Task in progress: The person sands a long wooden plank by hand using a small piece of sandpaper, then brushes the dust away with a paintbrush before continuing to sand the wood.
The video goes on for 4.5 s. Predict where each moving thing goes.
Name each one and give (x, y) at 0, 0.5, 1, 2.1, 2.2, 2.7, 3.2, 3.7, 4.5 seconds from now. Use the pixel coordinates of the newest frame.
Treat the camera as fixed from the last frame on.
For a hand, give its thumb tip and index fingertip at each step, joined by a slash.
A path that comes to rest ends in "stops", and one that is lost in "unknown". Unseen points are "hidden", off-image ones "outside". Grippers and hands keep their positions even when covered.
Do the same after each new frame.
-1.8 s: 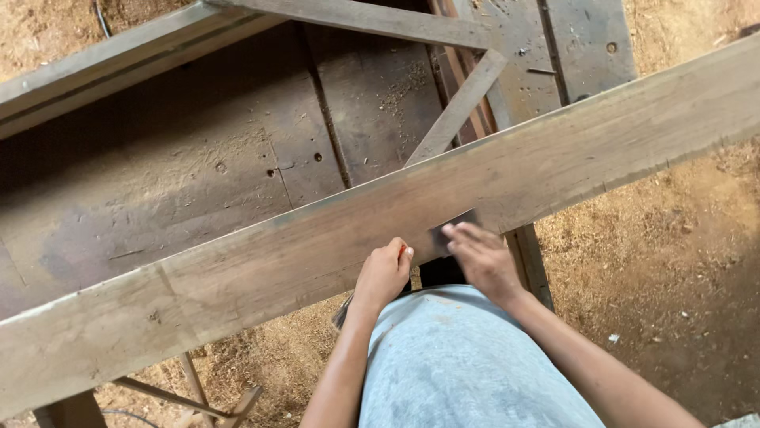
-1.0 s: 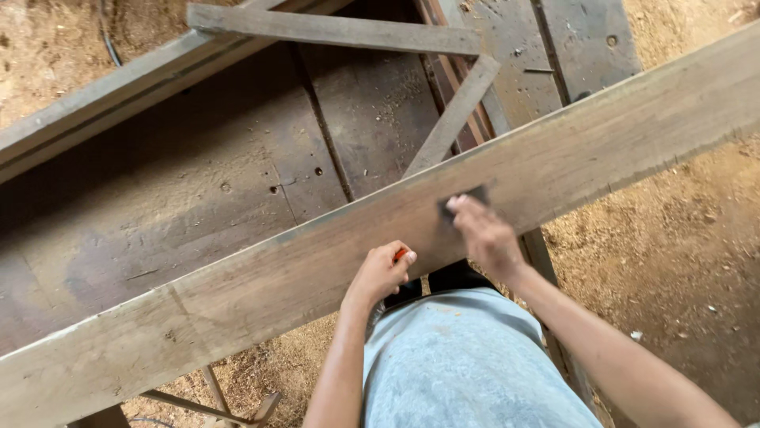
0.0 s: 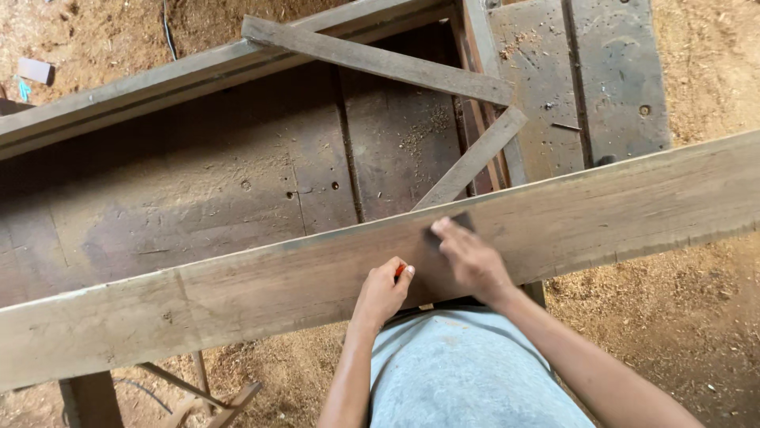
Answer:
small dark sandpaper piece: (449, 229) (452, 219) (440, 215) (416, 208) (426, 206) (401, 212) (431, 217) (417, 218) (340, 214)
paintbrush with orange-tipped handle: (399, 271) (407, 259) (379, 263) (361, 257) (361, 258) (374, 242) (398, 256) (369, 264) (297, 266)
left hand: (410, 268)/(406, 272) (418, 256)/(413, 260) (389, 257)/(387, 264) (366, 254)/(364, 261) (367, 254)/(365, 261) (380, 238)/(378, 245) (405, 252)/(404, 257) (377, 257)/(375, 264) (303, 262)/(305, 267)
right hand: (452, 244)/(441, 232) (454, 237)/(447, 227) (440, 236)/(431, 229) (404, 229)/(404, 224) (407, 225)/(406, 222) (404, 233)/(400, 226) (436, 241)/(431, 235) (419, 240)/(409, 229) (346, 235)/(342, 222)

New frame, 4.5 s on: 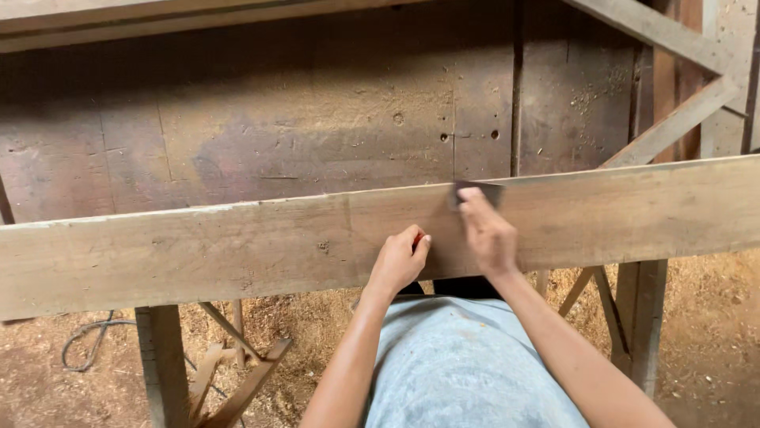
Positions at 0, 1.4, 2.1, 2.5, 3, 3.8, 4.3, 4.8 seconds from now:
small dark sandpaper piece: (477, 194) (503, 215) (411, 217) (404, 220) (431, 209) (405, 211) (395, 215) (376, 221)
paintbrush with orange-tipped handle: (417, 241) (432, 266) (329, 314) (348, 267) (354, 267) (348, 257) (342, 254) (338, 257)
left hand: (428, 239)/(422, 243) (443, 262)/(435, 267) (401, 261)/(395, 264) (356, 266)/(354, 270) (362, 262)/(361, 266) (355, 255)/(353, 262) (350, 247)/(349, 253) (347, 251)/(347, 255)
right hand: (481, 218)/(479, 203) (489, 234)/(486, 221) (425, 239)/(420, 228) (406, 235)/(401, 221) (414, 225)/(408, 213) (396, 231)/(390, 219) (389, 234)/(382, 220) (386, 236)/(379, 222)

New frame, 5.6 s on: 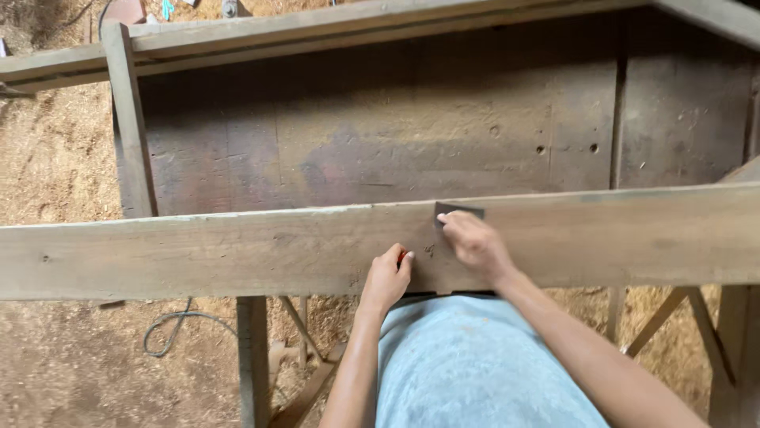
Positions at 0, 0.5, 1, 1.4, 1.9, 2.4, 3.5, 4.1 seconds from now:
small dark sandpaper piece: (458, 213) (445, 216) (434, 216) (417, 216) (395, 220) (397, 218) (404, 222) (426, 216)
paintbrush with orange-tipped handle: (401, 256) (373, 256) (368, 258) (367, 258) (351, 256) (345, 256) (353, 254) (355, 253)
left hand: (410, 254)/(406, 258) (381, 253)/(379, 259) (377, 254)/(373, 259) (375, 254)/(371, 258) (359, 253)/(357, 258) (352, 255)/(349, 260) (361, 250)/(360, 256) (363, 250)/(360, 255)
right hand: (456, 236)/(452, 228) (428, 233)/(425, 227) (427, 233)/(423, 228) (418, 229)/(414, 224) (397, 234)/(390, 226) (382, 229)/(380, 217) (400, 233)/(396, 226) (404, 234)/(401, 220)

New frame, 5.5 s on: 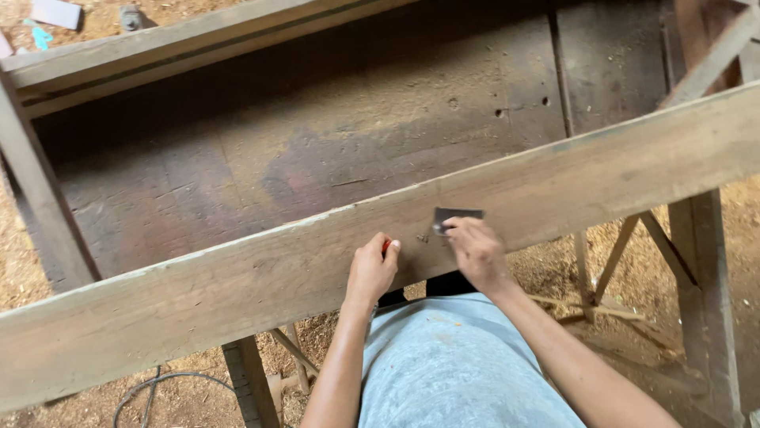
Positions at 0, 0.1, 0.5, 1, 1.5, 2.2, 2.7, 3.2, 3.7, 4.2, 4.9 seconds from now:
small dark sandpaper piece: (457, 219) (434, 234) (430, 233) (478, 228) (480, 232) (439, 241) (432, 247) (434, 248) (436, 248) (424, 253) (374, 235)
paintbrush with orange-tipped handle: (386, 245) (386, 247) (391, 251) (413, 250) (430, 249) (348, 322) (315, 317) (350, 288) (500, 209) (497, 202) (450, 240)
left hand: (395, 241)/(392, 250) (396, 243)/(391, 248) (401, 248)/(395, 253) (425, 248)/(415, 254) (439, 245)/(429, 251) (406, 252)/(402, 255) (383, 252)/(377, 257) (438, 244)/(426, 243) (431, 259)/(415, 222) (414, 262)/(402, 261) (377, 254)/(369, 254)
right hand: (445, 239)/(443, 232) (440, 249)/(434, 243) (439, 248)/(434, 241) (474, 247)/(471, 243) (486, 255)/(483, 251) (453, 270)/(448, 264) (427, 274)/(423, 267) (419, 277)/(417, 252) (499, 214)/(492, 201) (492, 220)/(485, 199) (453, 249)/(452, 231)

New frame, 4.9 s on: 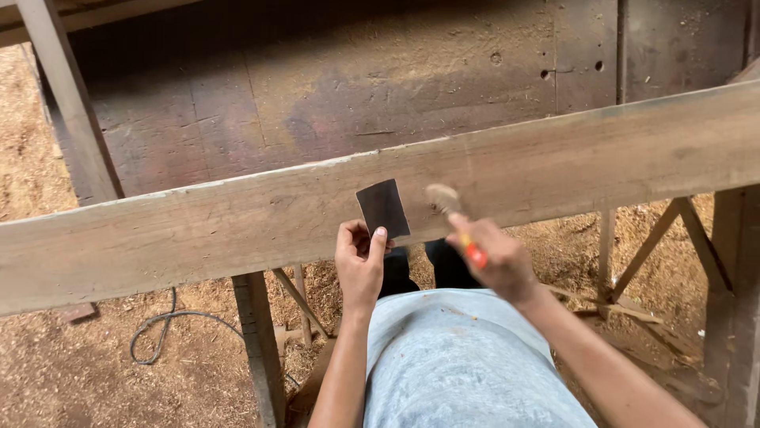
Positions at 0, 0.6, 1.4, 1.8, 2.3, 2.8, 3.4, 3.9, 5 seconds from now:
small dark sandpaper piece: (382, 210) (374, 224) (357, 222) (348, 223) (364, 219) (363, 220) (351, 224) (344, 227) (379, 231)
paintbrush with orange-tipped handle: (458, 226) (464, 239) (409, 262) (454, 191) (508, 177) (486, 188) (464, 185) (427, 219) (428, 194)
left hand: (382, 230)/(374, 229) (370, 241)/(363, 240) (350, 239)/(344, 239) (344, 239)/(337, 239) (363, 237)/(356, 238) (364, 237)/(358, 239) (354, 244)/(346, 245) (348, 245)/(341, 246) (368, 242)/(365, 241)
right hand: (460, 235)/(461, 218) (461, 254)/(459, 235) (409, 270)/(412, 248) (453, 197)/(453, 190) (512, 173)/(512, 164) (470, 198)/(466, 193) (465, 194)/(454, 188) (446, 217)/(435, 209) (446, 200)/(437, 185)

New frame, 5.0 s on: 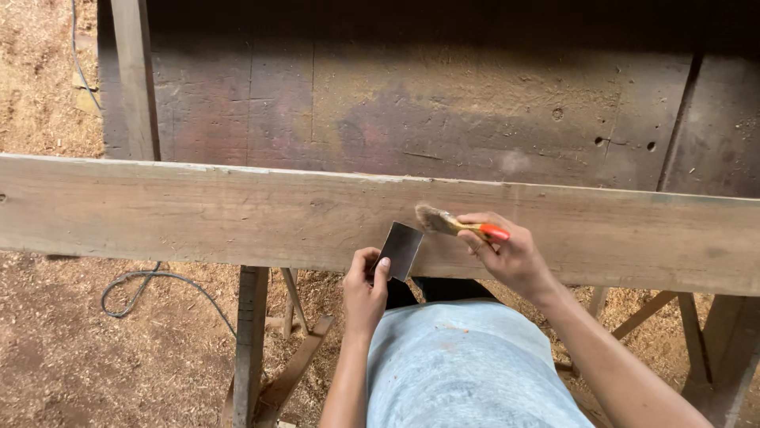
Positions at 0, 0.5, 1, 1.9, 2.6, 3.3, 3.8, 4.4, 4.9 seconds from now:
small dark sandpaper piece: (399, 251) (424, 265) (436, 272) (409, 271) (355, 270) (332, 260) (327, 255) (337, 260) (358, 269)
paintbrush with orange-tipped handle: (460, 226) (470, 196) (471, 205) (454, 199) (436, 203) (446, 215) (399, 261) (414, 268) (494, 212)
left hand: (386, 260)/(383, 257) (405, 261)/(406, 255) (414, 261)/(414, 256) (391, 259)/(388, 258) (343, 256)/(339, 252) (320, 241)/(314, 247) (313, 234)/(309, 240) (326, 239)/(320, 244) (344, 250)/(339, 255)
right hand: (477, 236)/(471, 219) (466, 213)/(460, 203) (466, 221)/(459, 211) (461, 208)/(452, 199) (435, 213)/(432, 206) (434, 221)/(434, 217) (418, 265)/(413, 256) (437, 270)/(429, 261) (488, 234)/(481, 222)

